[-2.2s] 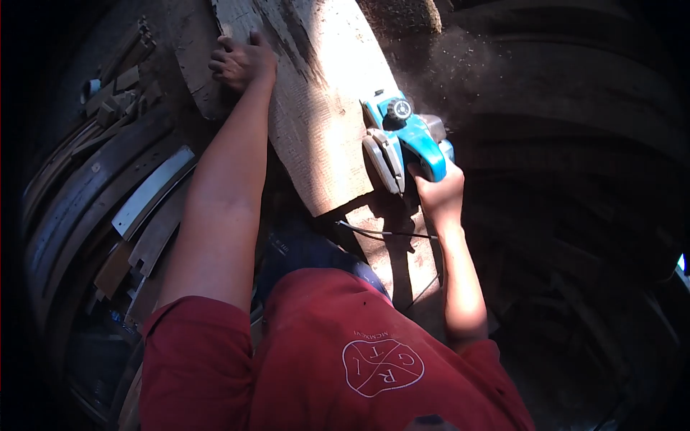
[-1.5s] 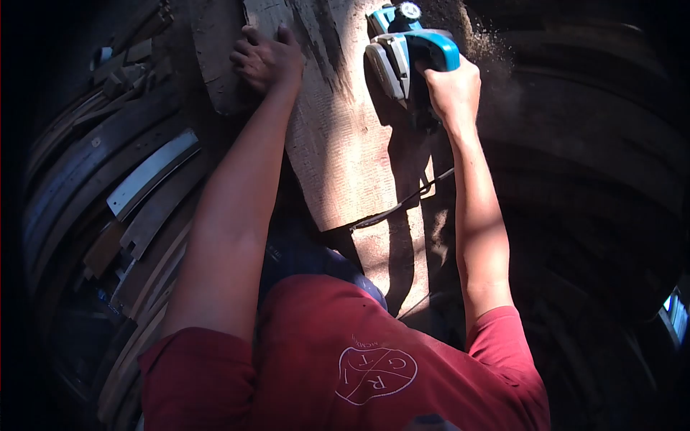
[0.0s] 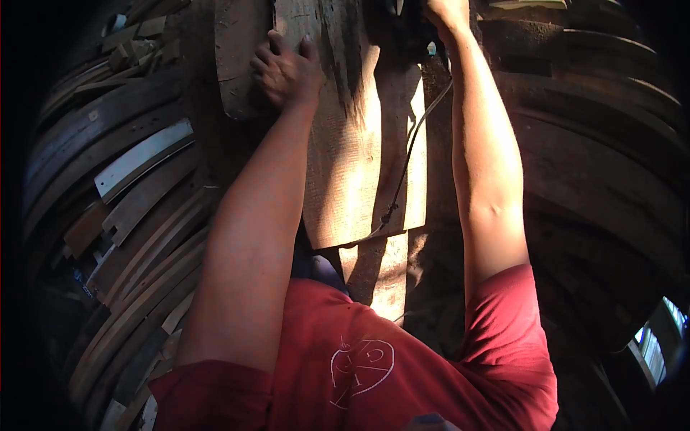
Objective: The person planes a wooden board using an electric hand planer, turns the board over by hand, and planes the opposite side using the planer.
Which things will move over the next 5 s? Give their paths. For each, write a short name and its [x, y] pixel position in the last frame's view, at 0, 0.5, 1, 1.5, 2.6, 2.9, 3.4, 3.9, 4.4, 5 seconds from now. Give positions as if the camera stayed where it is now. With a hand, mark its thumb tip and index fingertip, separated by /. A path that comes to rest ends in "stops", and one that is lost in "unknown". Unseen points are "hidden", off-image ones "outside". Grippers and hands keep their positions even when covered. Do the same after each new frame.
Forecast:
blue electric hand planer: [408, 16] [420, 252] [404, 92] [398, 220] [379, 175] [373, 256] [349, 78] [353, 274] [325, 118] [328, 283]
black power cord: [409, 159] [377, 300] [385, 234] [369, 278] [364, 271] [357, 315] [368, 229] [356, 240] [343, 252] hidden
left hand: [308, 40]/[271, 33] [309, 39]/[271, 32] [301, 41]/[274, 31] [291, 44]/[272, 35] [279, 42]/[273, 32] [283, 41]/[273, 28] [278, 39]/[271, 31] [205, 244]/[200, 238] [208, 216]/[213, 208] [198, 251]/[204, 248]
right hand: outside [418, 277]/[433, 258] [419, 111]/[423, 99] [401, 252]/[411, 233] [384, 205]/[396, 192] [373, 281]/[386, 259] [355, 77]/[377, 82] [348, 291]/[368, 268] [330, 121]/[342, 110] [329, 305]/[346, 282]

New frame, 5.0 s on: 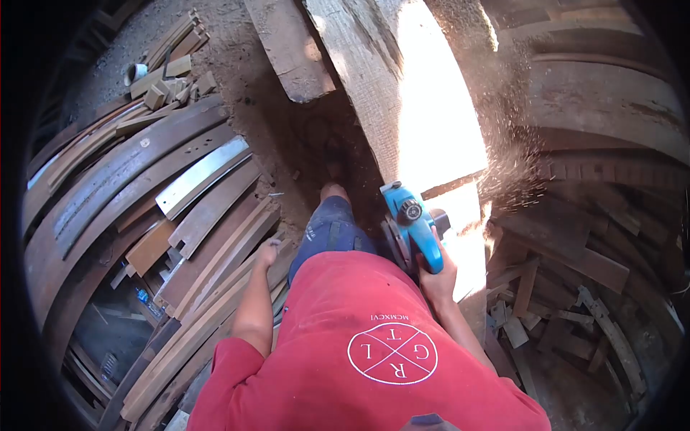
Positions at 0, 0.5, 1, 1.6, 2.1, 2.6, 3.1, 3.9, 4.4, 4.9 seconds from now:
blue electric hand planer: [413, 227] [347, 64] [380, 156] [352, 94] [317, 9] [414, 212] [351, 26] [413, 138] [385, 40] [439, 151]
black power cord: hidden hidden hidden hidden [393, 148] [408, 168] [422, 189] [425, 186] [427, 184] [438, 180]
left hand: [273, 245]/[279, 242] [266, 203]/[273, 196] [260, 233]/[265, 226] [273, 242]/[279, 235] [256, 229]/[262, 219] [278, 235]/[284, 228] [276, 209]/[281, 203] [323, 42]/[321, 44] [324, 42]/[320, 43] [329, 39]/[318, 42]
right hand: [417, 251]/[430, 223] [354, 65]/[359, 55] [392, 178]/[401, 158] [364, 108]/[368, 90] [326, 6]/[334, 0] [419, 235]/[433, 209] [367, 27]/[372, 23] [427, 164]/[437, 147] [394, 46]/[405, 36] [451, 177]/[456, 168]

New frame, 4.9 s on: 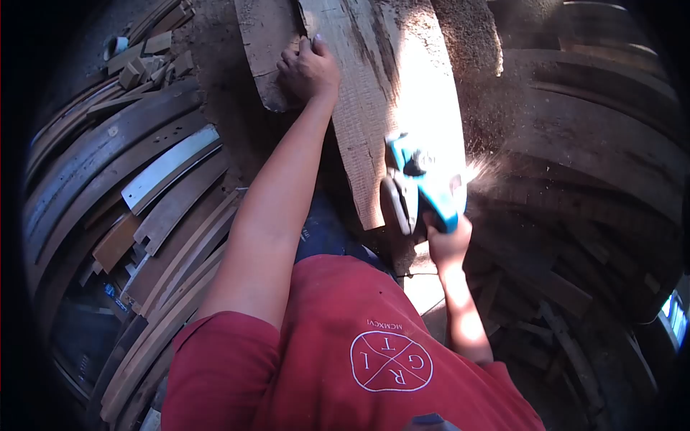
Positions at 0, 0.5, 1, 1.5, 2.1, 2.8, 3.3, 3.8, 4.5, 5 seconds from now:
blue electric hand planer: [420, 185] [410, 83] [439, 185] [436, 99] [456, 124] [469, 221] [448, 44] [448, 45] [461, 106] [441, 42]
black power cord: [415, 219] [426, 214] [420, 276] [429, 219] [439, 243] [430, 279] [442, 189] [442, 194] [442, 222] [443, 171]
right hand: [429, 214]/[435, 205] [425, 98]/[436, 87] [446, 213]/[454, 201] [447, 112]/[457, 102] [466, 143]/[473, 133] [470, 246]/[480, 228] [463, 51]/[470, 52] [461, 46]/[468, 48] [474, 129]/[479, 126] [446, 28]/[456, 34]

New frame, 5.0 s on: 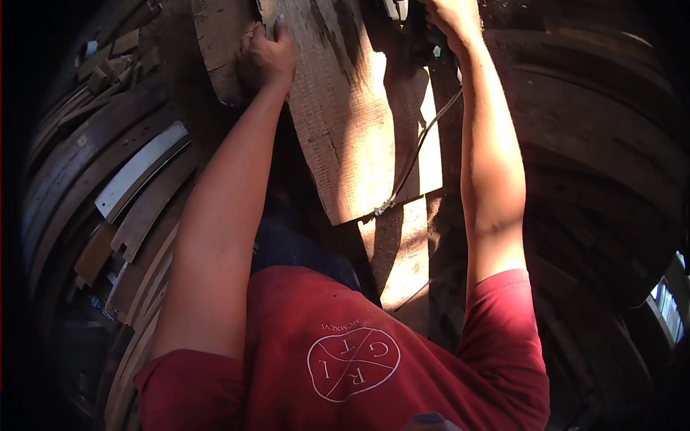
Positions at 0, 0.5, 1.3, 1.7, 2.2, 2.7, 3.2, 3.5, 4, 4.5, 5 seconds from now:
blue electric hand planer: [412, 19] [428, 216] [382, 8] [415, 214] [391, 116] [346, 11] [376, 137] [382, 209] [325, 45] [329, 89] [336, 180]
black power cord: [415, 159] [389, 277] [403, 161] [381, 256] [391, 239] [394, 167] [380, 241] [383, 282] [375, 195] [360, 237] [357, 231]
left hand: [285, 19]/[262, 24] [280, 20]/[262, 23] [273, 23]/[263, 25] [271, 23]/[265, 26] [265, 25]/[265, 28] [265, 26]/[265, 27] [265, 25]/[264, 28] [260, 26]/[262, 21] [256, 29]/[267, 23] [192, 138]/[192, 127] [224, 244]/[223, 245]
right hand: [418, 4]/[429, 10] [430, 240]/[440, 223] outside [420, 238]/[430, 217] [408, 147]/[411, 129] outside [390, 167]/[398, 153] [390, 241]/[402, 216] [333, 52]/[348, 38] [338, 106]/[349, 96] [349, 214]/[361, 196]

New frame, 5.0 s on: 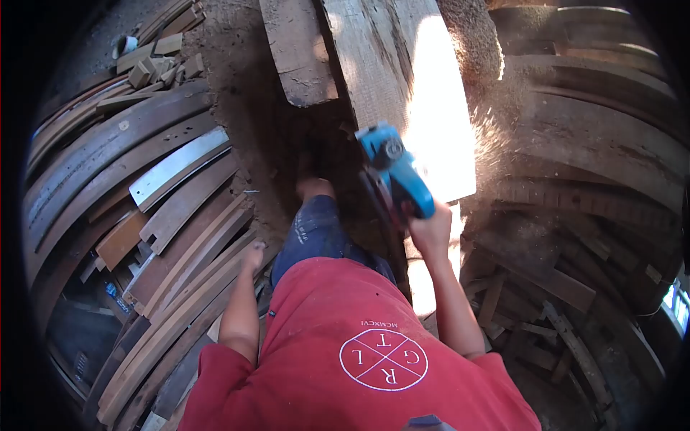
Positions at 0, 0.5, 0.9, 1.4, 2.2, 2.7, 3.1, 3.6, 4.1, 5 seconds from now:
blue electric hand planer: [392, 176] [362, 30] [377, 135] [377, 179] [345, 70] [384, 197] [343, 54] outside [389, 216] outside
black power cord: [411, 218] [408, 213] [387, 236] [385, 232] [381, 227] [390, 217] [395, 212] [384, 120] [357, 109] [320, 97]
left hand: [262, 244]/[260, 246] [245, 208]/[246, 207] [242, 222]/[242, 222] [250, 219]/[252, 219] [328, 166]/[328, 157] [382, 267]/[397, 254] [377, 237]/[370, 224] [367, 236]/[372, 218] [379, 251]/[393, 228] [281, 163]/[277, 171]
right hand: [403, 205]/[412, 191] [379, 36]/[383, 29] [386, 154]/[395, 139] [385, 208]/[401, 174] [348, 74]/[357, 63] [391, 228]/[407, 198] [351, 67]/[360, 61] outside [394, 235]/[404, 222] outside

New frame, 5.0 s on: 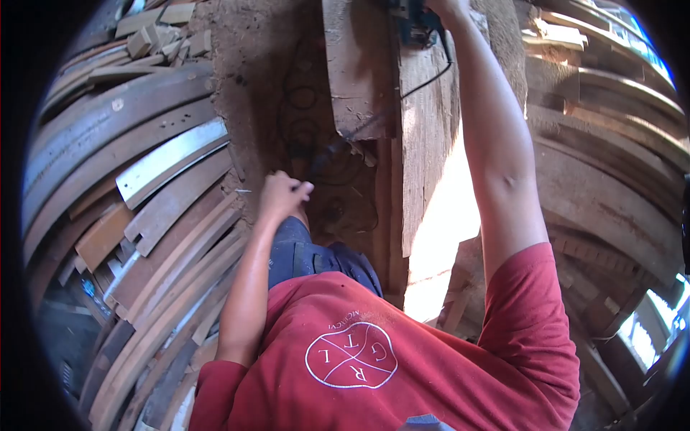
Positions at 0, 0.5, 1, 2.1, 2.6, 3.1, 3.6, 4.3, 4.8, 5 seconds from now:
blue electric hand planer: [416, 19] [423, 250] [435, 167] [436, 254] [453, 131] outside [459, 229] [465, 88] [456, 17] [475, 75]
black power cord: [361, 127] [324, 247] [334, 232] [347, 236] [357, 227] [351, 77] [369, 231] [384, 198] [377, 72] [391, 152]
left hand: [311, 189]/[303, 195] [299, 209]/[284, 213] [291, 182]/[274, 196] [331, 194]/[309, 194] [311, 163]/[289, 171] [252, 109]/[246, 126] [343, 185]/[321, 186] [325, 126]/[313, 140] [263, 55]/[281, 71] [290, 60]/[307, 69]
right hand: outside [427, 269]/[437, 257] [438, 191]/[448, 174] [438, 271]/[443, 263] [458, 151]/[467, 137] outside [461, 246]/[465, 234] [474, 109]/[479, 102] outside [484, 80]/[489, 67]

